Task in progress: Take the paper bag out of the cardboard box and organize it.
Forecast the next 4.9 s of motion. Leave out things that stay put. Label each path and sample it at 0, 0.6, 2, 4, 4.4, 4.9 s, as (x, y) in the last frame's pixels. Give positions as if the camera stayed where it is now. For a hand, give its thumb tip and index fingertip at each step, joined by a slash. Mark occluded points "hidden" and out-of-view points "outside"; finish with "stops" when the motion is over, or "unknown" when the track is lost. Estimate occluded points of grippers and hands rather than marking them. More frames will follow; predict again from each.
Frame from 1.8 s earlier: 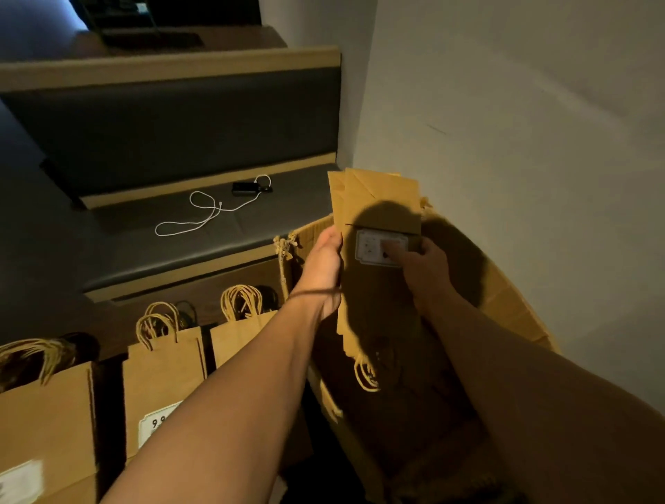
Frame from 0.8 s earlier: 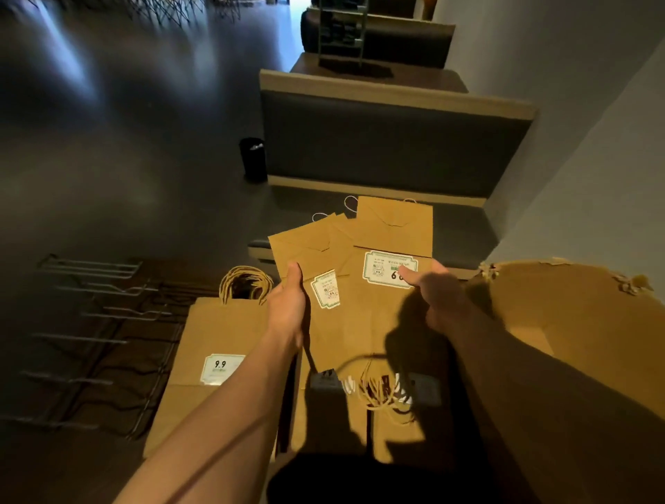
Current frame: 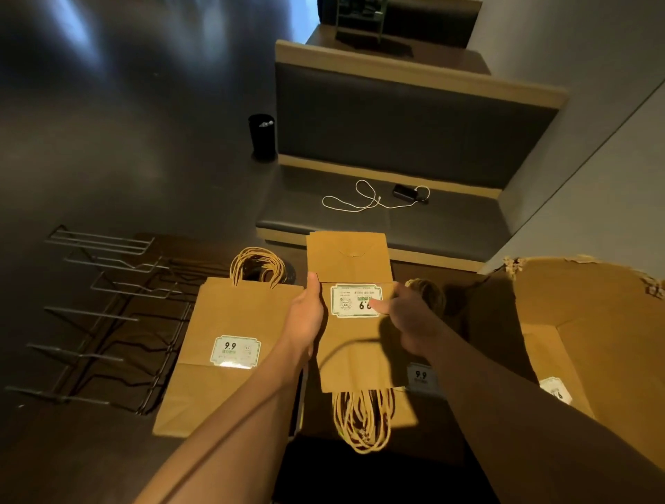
bunch of small paper bags: (353, 312) (354, 334) (346, 353) stops
bunch of small paper bags: (556, 390) (556, 390) (556, 390) (590, 398) (568, 401) (617, 378)
left hand: (314, 271)/(339, 290) (356, 322)/(353, 289) (346, 367)/(313, 343) (542, 376)/(524, 378) (536, 392)/(517, 387) (587, 363)/(561, 311)
right hand: (370, 308)/(366, 294) (368, 312)/(352, 301) (362, 360)/(382, 353) (598, 396)/(588, 396) (565, 407)/(582, 398) (617, 367)/(609, 369)

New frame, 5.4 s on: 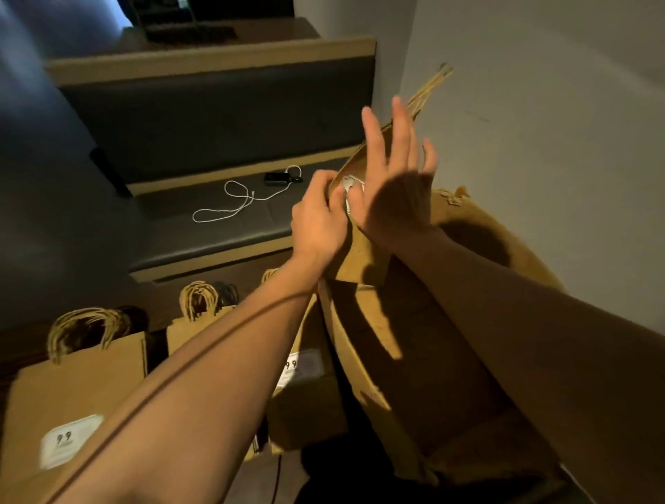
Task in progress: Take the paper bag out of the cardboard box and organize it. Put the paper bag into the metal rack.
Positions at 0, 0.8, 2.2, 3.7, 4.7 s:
bunch of small paper bags: (366, 213) (278, 360) (252, 372) stops
bunch of large paper bags: (71, 426) (71, 426) (104, 430) outside outside
left hand: (339, 183)/(343, 177) (266, 367)/(260, 364) (37, 462)/(9, 472) outside outside
right hand: (351, 183)/(371, 112) (301, 356)/(318, 337) (111, 433)/(137, 416) outside/(4, 304) outside

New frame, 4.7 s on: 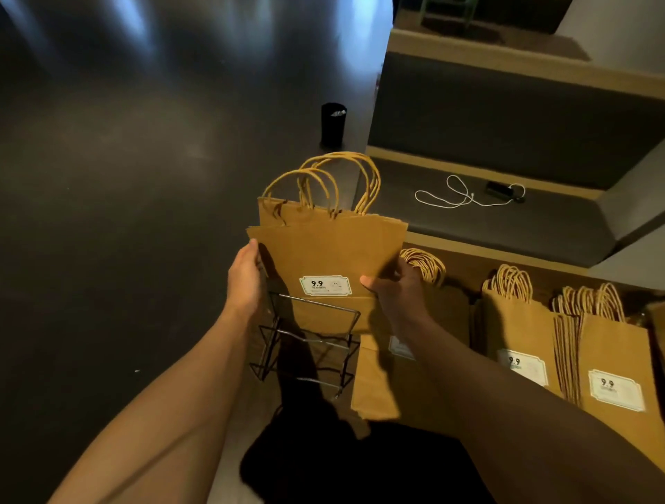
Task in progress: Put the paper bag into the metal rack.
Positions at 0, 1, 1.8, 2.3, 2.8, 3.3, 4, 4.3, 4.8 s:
bunch of large paper bags: (324, 270) (321, 258) (321, 258) (325, 263) (323, 256) (324, 251) stops
left hand: (254, 242)/(269, 242) (357, 263)/(356, 286) (388, 335)/(354, 324) (395, 337)/(398, 336) (278, 269)/(267, 257) (291, 274)/(293, 280) (378, 277)/(381, 284) (408, 333)/(396, 333) (405, 339)/(383, 347)
right hand: (362, 276)/(374, 255) (425, 291)/(420, 284) (457, 343)/(463, 343) (373, 307)/(383, 278) (369, 287)/(372, 283) (366, 277)/(385, 265) (392, 285)/(399, 270) (447, 325)/(457, 321) (461, 339)/(469, 336)

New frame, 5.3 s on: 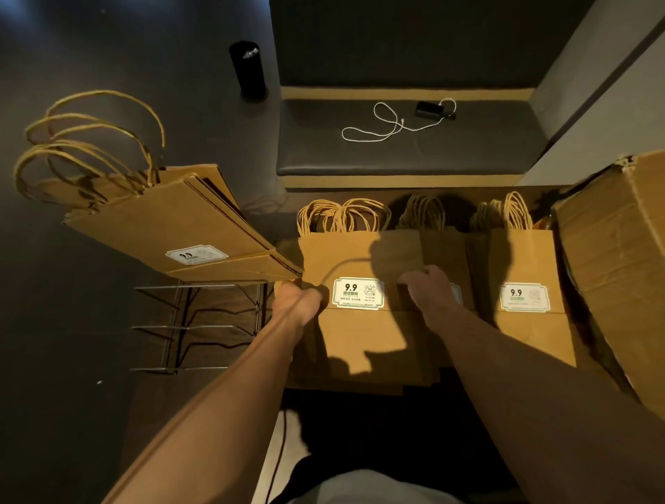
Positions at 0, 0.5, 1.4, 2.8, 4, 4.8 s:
bunch of large paper bags: (364, 299) (373, 240) (209, 190) (187, 238) (172, 239) (172, 239)
bunch of large paper bags: hidden (332, 331) (332, 331) (332, 331) (340, 314) (339, 312)
left hand: (319, 293)/(314, 293) (311, 227)/(320, 215) (88, 187)/(93, 176) (90, 245)/(83, 234) (306, 293)/(298, 296) (304, 308)/(302, 319)
right hand: (402, 277)/(410, 270) (420, 243)/(422, 222) (271, 185)/(269, 182) (244, 246)/(252, 232) (373, 274)/(380, 277) (366, 292)/(382, 294)

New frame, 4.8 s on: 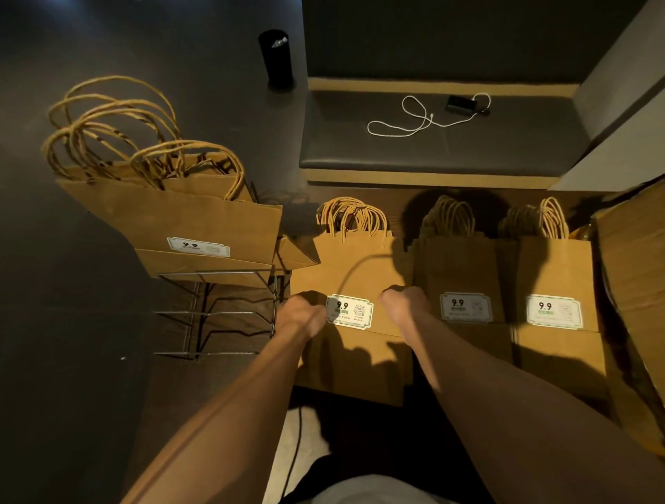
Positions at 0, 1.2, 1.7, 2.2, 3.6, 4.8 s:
bunch of large paper bags: (353, 314) (366, 310) (377, 283) (379, 233) (212, 191) (209, 244)
left hand: (318, 308)/(316, 318) (332, 295)/(316, 279) (334, 266)/(333, 255) (307, 204)/(315, 199) (106, 223)/(108, 210) (59, 208)/(54, 218)
right hand: (382, 295)/(399, 298) (396, 278)/(410, 293) (410, 271)/(415, 261) (424, 231)/(431, 210) (242, 174)/(241, 160) (221, 216)/(275, 184)

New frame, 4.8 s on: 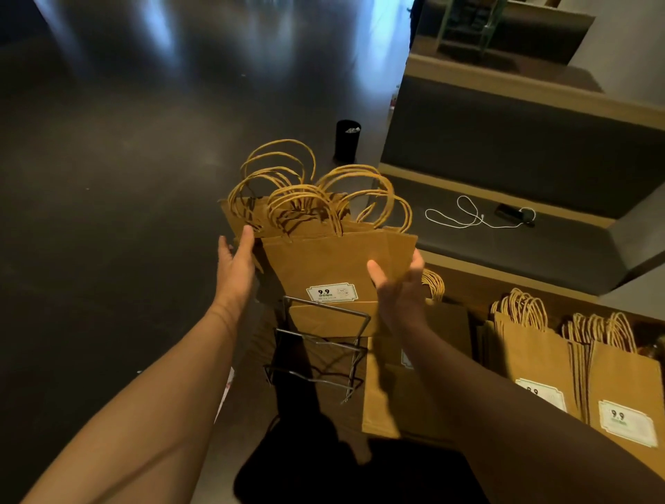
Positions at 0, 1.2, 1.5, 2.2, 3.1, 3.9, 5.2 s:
bunch of large paper bags: (332, 281) (290, 267) stops
bunch of large paper bags: (416, 374) (416, 374) (433, 363) (437, 363) (488, 359) (532, 339) (429, 224)
left hand: (250, 226)/(225, 231) (410, 325)/(409, 339) (402, 359)/(385, 365) (403, 359)/(398, 373) (434, 322)/(409, 347) (475, 301)/(472, 294) (345, 247)/(323, 234)
right hand: (367, 262)/(406, 247) (464, 348)/(464, 350) (470, 362)/(471, 361) (474, 362)/(471, 366) (522, 347)/(522, 334) (574, 343)/(565, 334) (467, 231)/(472, 205)

